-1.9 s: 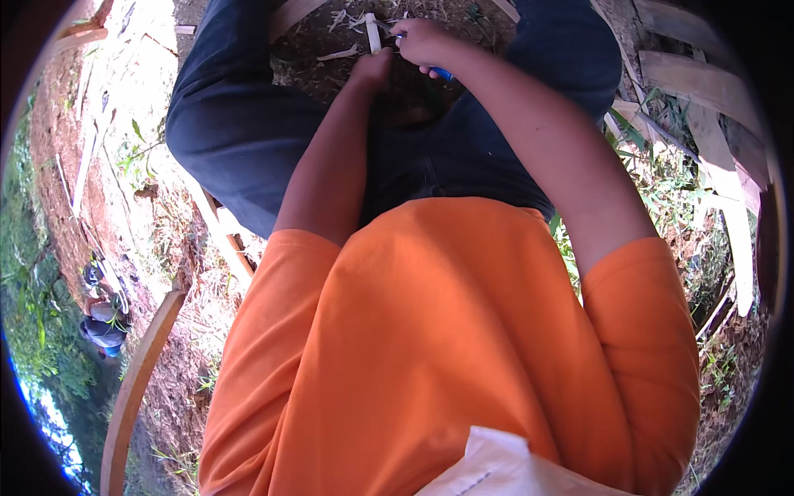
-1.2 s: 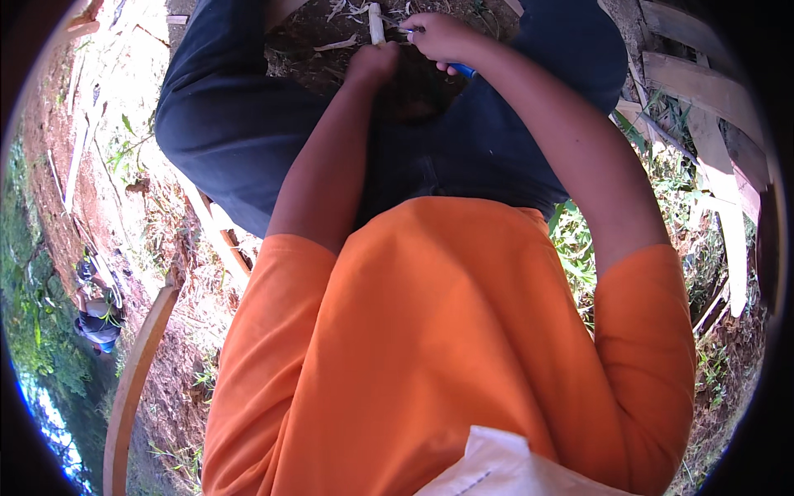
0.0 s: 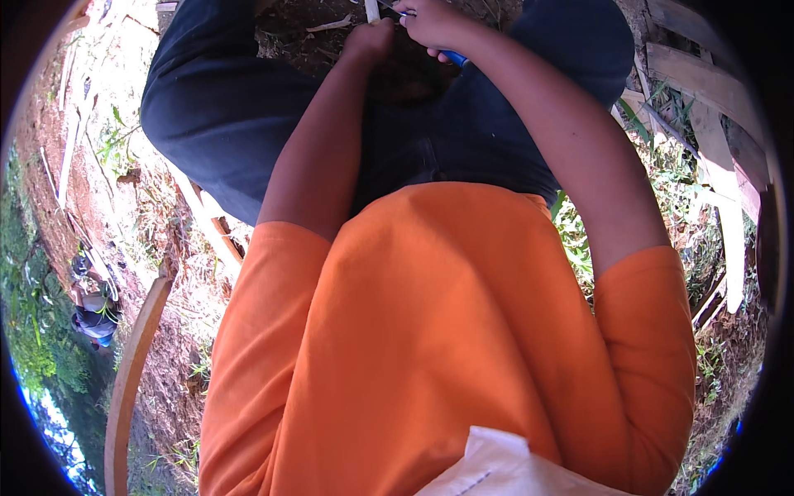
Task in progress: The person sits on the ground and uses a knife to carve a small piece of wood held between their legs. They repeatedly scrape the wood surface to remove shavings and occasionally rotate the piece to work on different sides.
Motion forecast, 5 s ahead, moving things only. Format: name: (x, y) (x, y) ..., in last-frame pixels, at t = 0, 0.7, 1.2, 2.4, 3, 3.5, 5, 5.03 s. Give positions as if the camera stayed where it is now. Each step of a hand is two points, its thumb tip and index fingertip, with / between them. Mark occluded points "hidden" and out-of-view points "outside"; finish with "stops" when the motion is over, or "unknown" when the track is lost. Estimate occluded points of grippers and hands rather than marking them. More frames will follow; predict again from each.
blue-handled knife: (422, 27) (434, 27) (426, 31) (398, 26) (423, 28) (405, 25) (417, 29) (418, 28)
right hand: (403, 16)/(392, 12) (407, 12)/(398, 9) (408, 17)/(397, 11) (386, 12)/(381, 8) (406, 19)/(395, 7) (384, 5)/outside (406, 15)/(393, 7) (403, 14)/(390, 7)

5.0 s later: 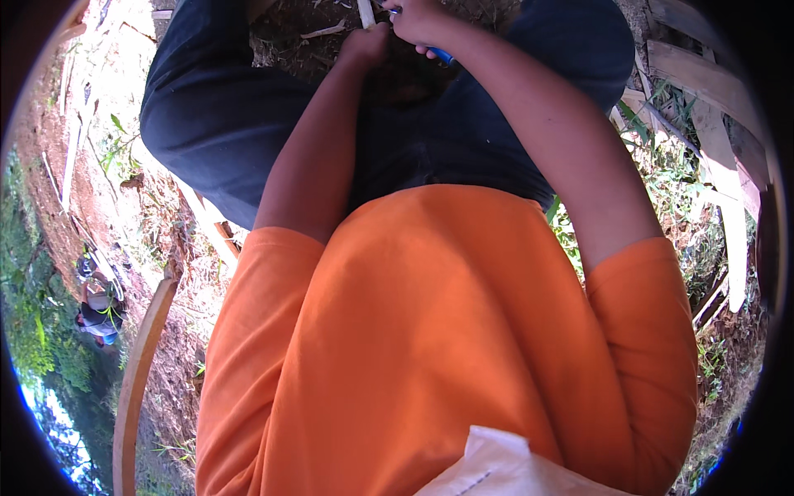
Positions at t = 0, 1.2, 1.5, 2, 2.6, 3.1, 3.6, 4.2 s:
blue-handled knife: (412, 30) (411, 21) (403, 21) (413, 18) (411, 23) (424, 17) (419, 24) (435, 29)
left hand: (384, 24)/(377, 37) (377, 22)/(363, 38) (380, 25)/(366, 38) (381, 26)/(362, 39) (383, 28)/(366, 35) (380, 28)/(367, 40) (376, 24)/(370, 37) (390, 35)/(348, 38)

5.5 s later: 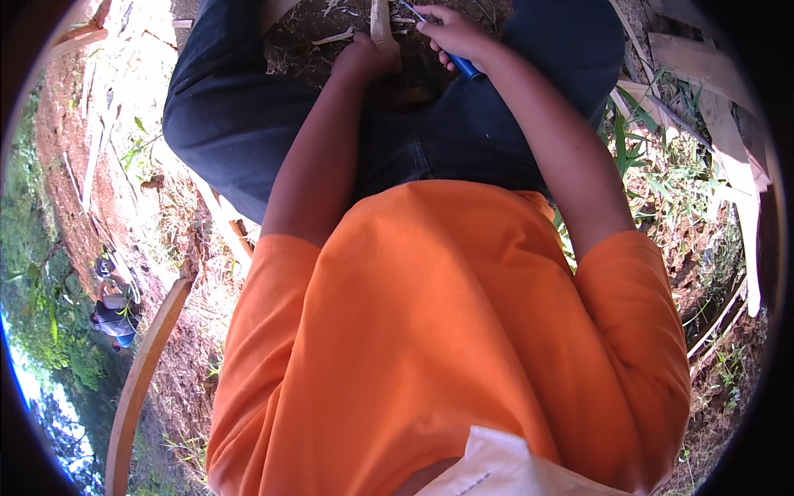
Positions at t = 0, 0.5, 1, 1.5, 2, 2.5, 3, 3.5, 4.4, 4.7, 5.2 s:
small carved wood piece: (382, 32) (378, 28) (376, 22) (371, 20) outside (418, 6) (409, 7) (417, 17) outside outside (453, 32)
blue-handled knife: (439, 40) (429, 24) (449, 20) (433, 31) (443, 6) (441, 11) (427, 10) (445, 24) outside (487, 11) (492, 45)
long curved wooden slat: (279, 11) (279, 11) (279, 11) (279, 11) (279, 11) outside outside outside outside outside outside
left hand: (394, 57)/(361, 45) (393, 52)/(367, 48) (379, 51)/(347, 38) (380, 43)/(344, 40) (415, 12)/(404, 7) outside (316, 4)/outside (342, 18)/outside (338, 19)/outside (343, 30)/(326, 4) (338, 20)/(328, 0)
right hand: (420, 25)/(413, 13) (411, 11)/outside (429, 1)/outside (416, 22)/(409, 5) outside (413, 25)/(439, 15) (405, 37)/(428, 21) (418, 34)/(437, 22) outside outside/(479, 0) (454, 44)/(479, 40)

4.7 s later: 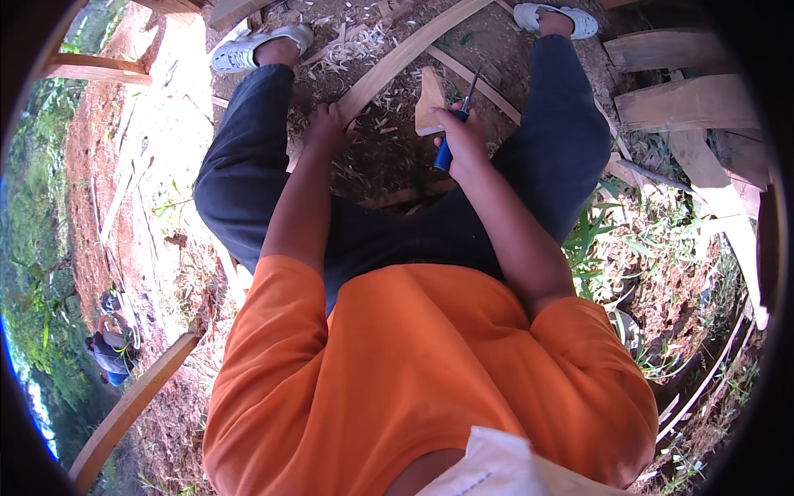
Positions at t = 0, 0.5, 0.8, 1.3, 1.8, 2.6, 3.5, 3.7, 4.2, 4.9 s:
small carved wood piece: (429, 103) (432, 139) (423, 138) (395, 119) (377, 118) (383, 120) (377, 121) (375, 121) (375, 120) (383, 124)
blue-handled knife: (458, 118) (462, 147) (455, 148) (418, 119) (410, 124) (402, 118) stops
long curved wooden slat: (392, 63) (414, 52) (414, 80) (397, 94) stops
left hand: (350, 134)/(337, 110) (347, 125)/(339, 106) (341, 121)/(339, 105) (377, 111)/(367, 115) (386, 130)/(397, 148) (398, 128)/(404, 144) (391, 133)/(394, 140) (390, 131)/(393, 139) (391, 133)/(395, 140) (401, 138)/(399, 148)
right hand: (432, 109)/(452, 108) (431, 150)/(453, 143) (424, 148)/(447, 140) (393, 134)/(412, 121) (397, 130)/(398, 114) (388, 118)/(399, 124) (404, 119)/(389, 106) (404, 120)/(391, 111) (388, 120)/(387, 123) (398, 116)/(394, 121)

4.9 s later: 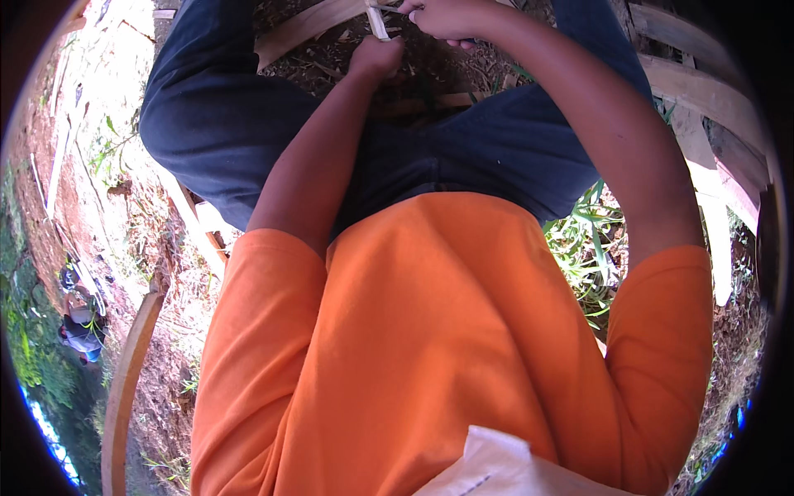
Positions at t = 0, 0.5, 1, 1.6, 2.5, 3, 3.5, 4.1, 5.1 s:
blue-handled knife: (424, 19) (413, 27) (398, 11) (416, 19) (405, 6) (425, 18) (423, 27) (435, 26) (458, 37)
right hand: (416, 15)/(404, 20) (402, 26)/(410, 37) (398, 20)/(393, 10) (398, 18)/(401, 24) outside (412, 13)/(407, 12) (400, 16)/(396, 25) (416, 14)/(409, 16) (407, 14)/(401, 16)

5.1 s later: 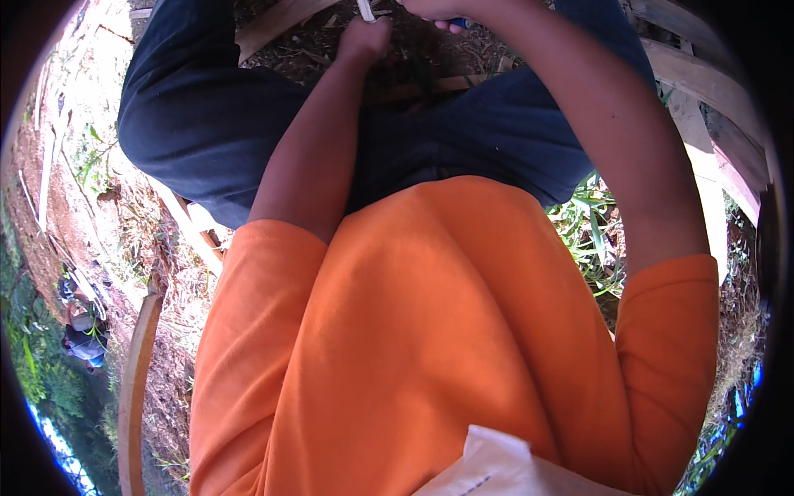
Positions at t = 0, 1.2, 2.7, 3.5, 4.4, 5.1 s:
blue-handled knife: (453, 20) (427, 6) (420, 4) (462, 16) outside outside
left hand: (385, 20)/(382, 32) (383, 20)/(370, 27) (386, 28)/(355, 24) (386, 36)/(353, 27) (389, 16)/(368, 25) (388, 19)/(372, 25)
right hand: outside outside (405, 2)/(397, 4) (443, 3)/outside outside outside

